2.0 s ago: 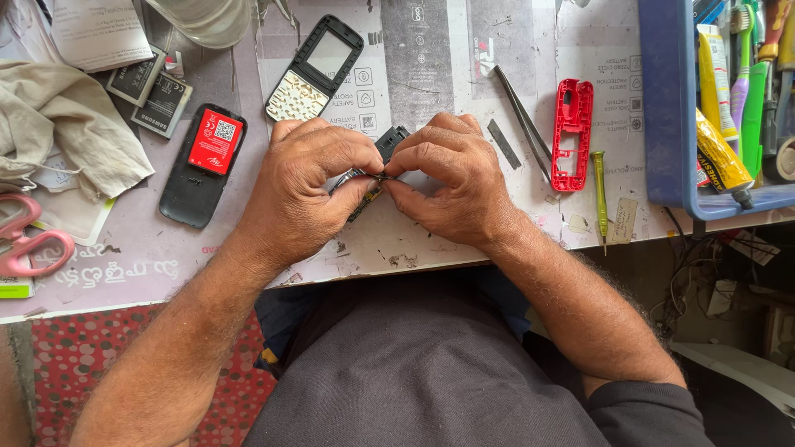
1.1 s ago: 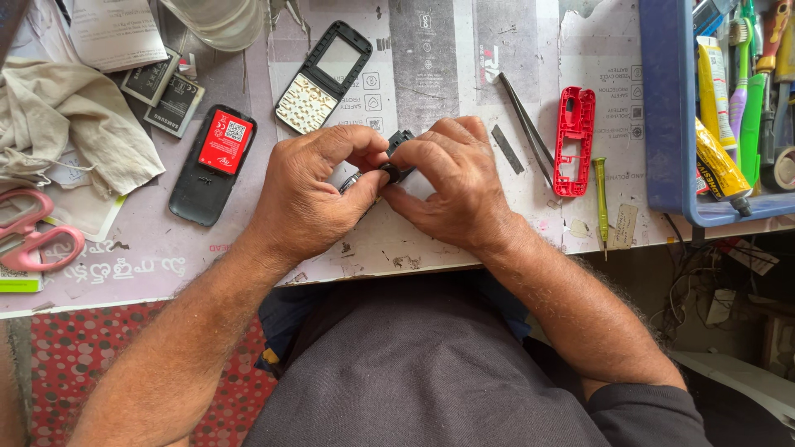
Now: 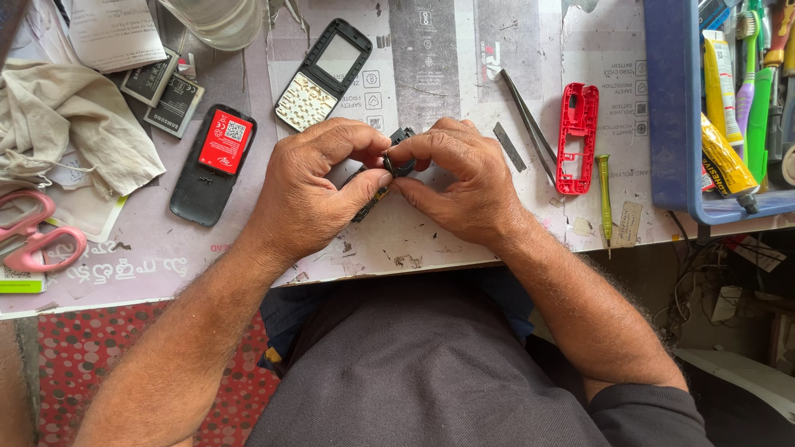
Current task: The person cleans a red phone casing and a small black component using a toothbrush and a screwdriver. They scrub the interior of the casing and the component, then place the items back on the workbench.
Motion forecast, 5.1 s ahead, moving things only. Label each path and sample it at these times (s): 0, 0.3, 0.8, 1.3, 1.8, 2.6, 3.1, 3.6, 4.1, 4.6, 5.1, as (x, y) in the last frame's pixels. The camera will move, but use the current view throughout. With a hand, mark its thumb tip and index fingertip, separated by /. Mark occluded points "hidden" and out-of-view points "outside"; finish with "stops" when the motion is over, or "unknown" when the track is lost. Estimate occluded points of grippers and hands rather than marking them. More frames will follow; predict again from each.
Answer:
small black oval speaker: (400, 165) (393, 165) (393, 171) (394, 174) (393, 177) (392, 177) (391, 177) (385, 169) stops
left hand: (388, 180)/(387, 153) (381, 174)/(384, 156) (377, 178)/(381, 165) (386, 184)/(388, 167) (388, 182)/(391, 168) (388, 180)/(388, 170) (388, 180)/(389, 168) (371, 174)/(374, 161) (379, 170)/(376, 156) (372, 171)/(377, 151) (377, 188)/(382, 168)
right hand: (390, 185)/(395, 160) (401, 179)/(396, 160) (396, 183)/(397, 165) (397, 184)/(402, 168) (396, 186)/(404, 175) (396, 186)/(403, 177) (395, 186)/(404, 179) (400, 185)/(405, 173) (389, 190)/(404, 181) (394, 184)/(406, 157) (396, 181)/(409, 151)

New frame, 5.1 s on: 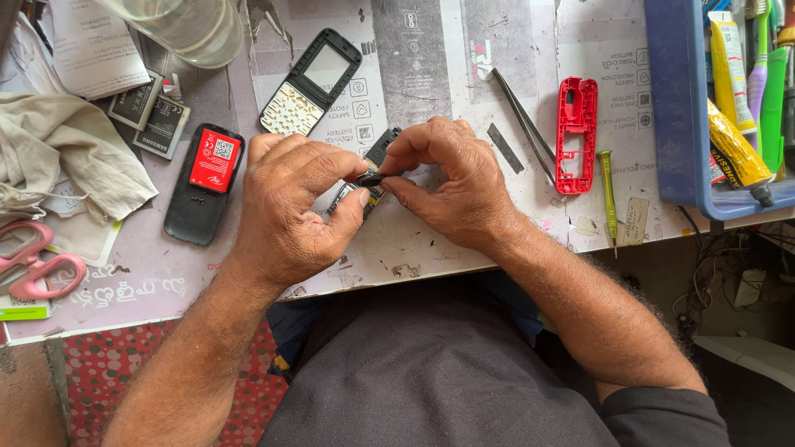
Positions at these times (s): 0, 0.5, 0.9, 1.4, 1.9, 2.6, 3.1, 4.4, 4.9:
left hand: (361, 196)/(364, 177) (360, 191)/(359, 185) (362, 188)/(361, 182) (357, 181)/(358, 176) (362, 182)/(366, 177) (357, 177)/(356, 163) (361, 179)/(361, 160) (373, 195)/(380, 181) (363, 185)/(362, 171)

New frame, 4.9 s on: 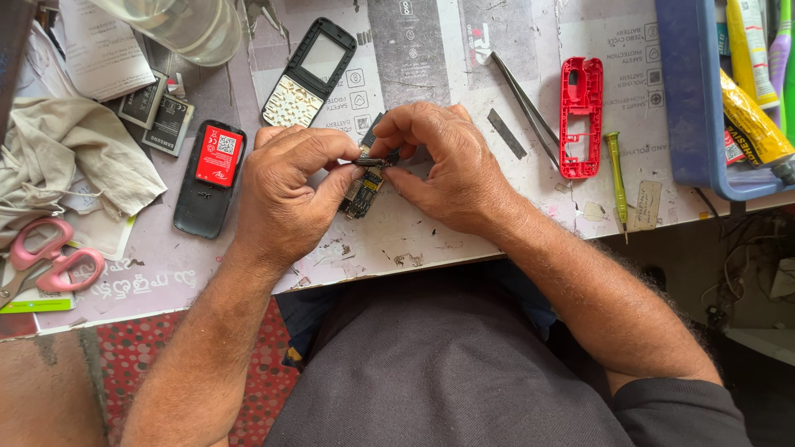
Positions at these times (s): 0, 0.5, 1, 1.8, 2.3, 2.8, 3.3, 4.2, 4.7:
left hand: (361, 172)/(358, 158) (362, 172)/(363, 145) (358, 163)/(360, 157) (358, 172)/(363, 159) (373, 172)/(373, 158) (372, 170)/(370, 156) (374, 175)/(374, 158) (380, 177)/(377, 166) (382, 178)/(379, 169)
right hand: (386, 173)/(379, 135) (384, 168)/(381, 135) (386, 176)/(384, 137) (390, 169)/(383, 136) (384, 168)/(381, 144) (388, 173)/(388, 154) (387, 171)/(391, 159) (382, 177)/(386, 168) (386, 181)/(389, 172)

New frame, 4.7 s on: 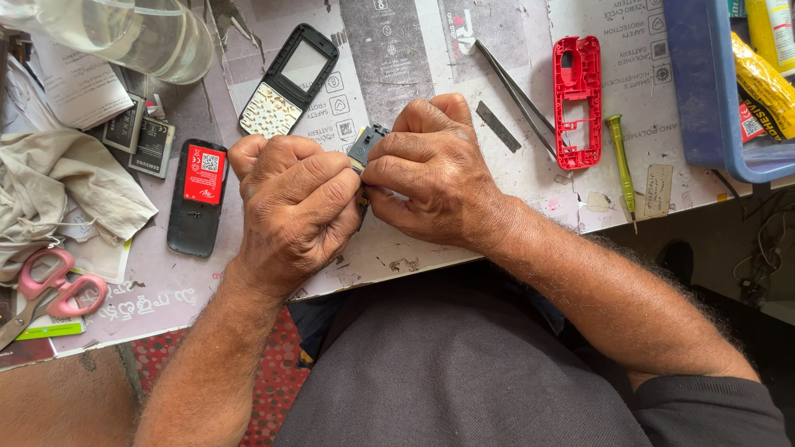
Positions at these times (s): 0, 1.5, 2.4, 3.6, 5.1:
small black oval speaker: hidden (356, 170) (357, 168) (412, 147) (415, 119)
left hand: (364, 188)/(359, 180) (343, 175)/(345, 170) (345, 178)/(347, 165) (329, 172)/(307, 179) (344, 206)/(352, 209)
right hand: (372, 189)/(372, 181) (361, 187)/(373, 161) (364, 184)/(376, 169) (404, 159)/(391, 141) (510, 213)/(529, 215)

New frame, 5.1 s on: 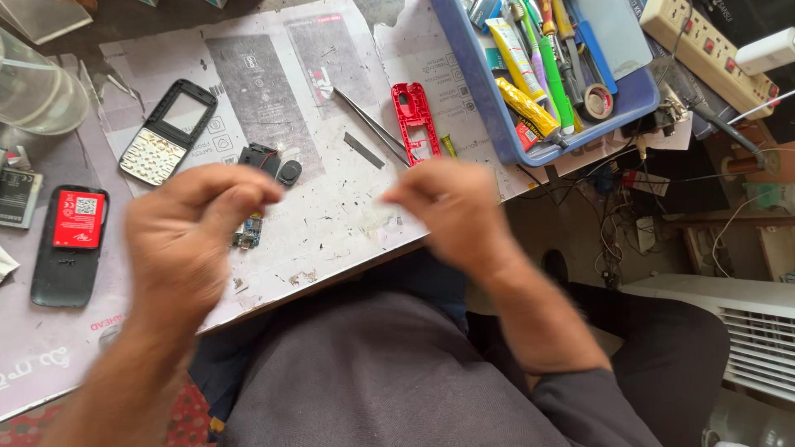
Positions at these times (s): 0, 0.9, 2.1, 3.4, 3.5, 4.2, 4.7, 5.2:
yellow and purple glue tube: (515, 58) (515, 58) (515, 58) outside outside outside outside (709, 14)
left hand: (257, 190)/(263, 195) (221, 231)/(212, 232) (243, 246)/(249, 242) (215, 213)/(183, 201) (215, 214)/(185, 203) (222, 207)/(195, 197) (207, 208)/(193, 204) (208, 214)/(184, 206)
right hand: (387, 195)/(399, 193) (437, 164)/(439, 158) (380, 175)/(408, 162) (583, 13)/outside outside outside outside (593, 34)/(616, 16)

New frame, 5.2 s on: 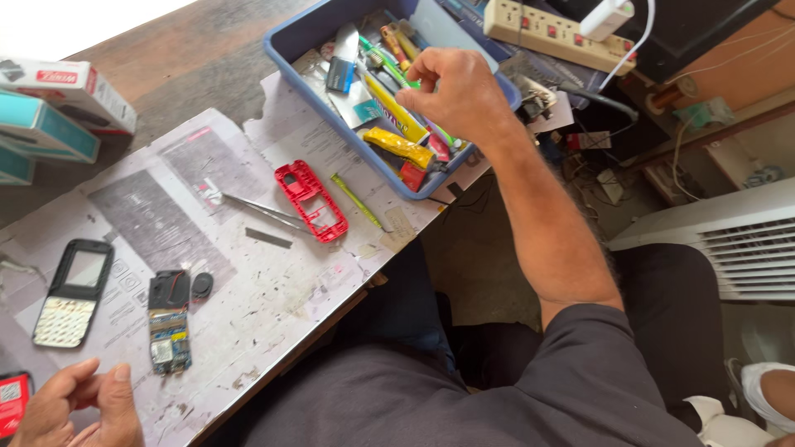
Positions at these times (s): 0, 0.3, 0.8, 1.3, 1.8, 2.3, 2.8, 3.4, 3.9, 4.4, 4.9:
yellow and black Maxo Bond tube: (399, 147) (391, 144) (413, 107) (403, 110) (399, 105) (397, 99) (396, 103) (387, 113) (389, 113) (394, 111) (400, 108)
left hand: (119, 381)/(91, 383) (114, 383)/(83, 385) (117, 374)/(93, 381) (122, 361)/(97, 360) (129, 361)/(105, 350) (118, 367)/(93, 373) (121, 368)/(96, 374) (122, 372)/(95, 374) (127, 367)/(99, 374) (130, 368)/(102, 367) (138, 375)/(102, 361)
right hand: (401, 97)/(414, 76) (401, 160)/(402, 132) (429, 90)/(387, 77) (422, 102)/(385, 90) (414, 98)/(388, 82) (411, 95)/(389, 80) (406, 98)/(387, 81) (398, 120)/(384, 89) (399, 123)/(384, 92) (406, 113)/(388, 89) (419, 101)/(386, 89)

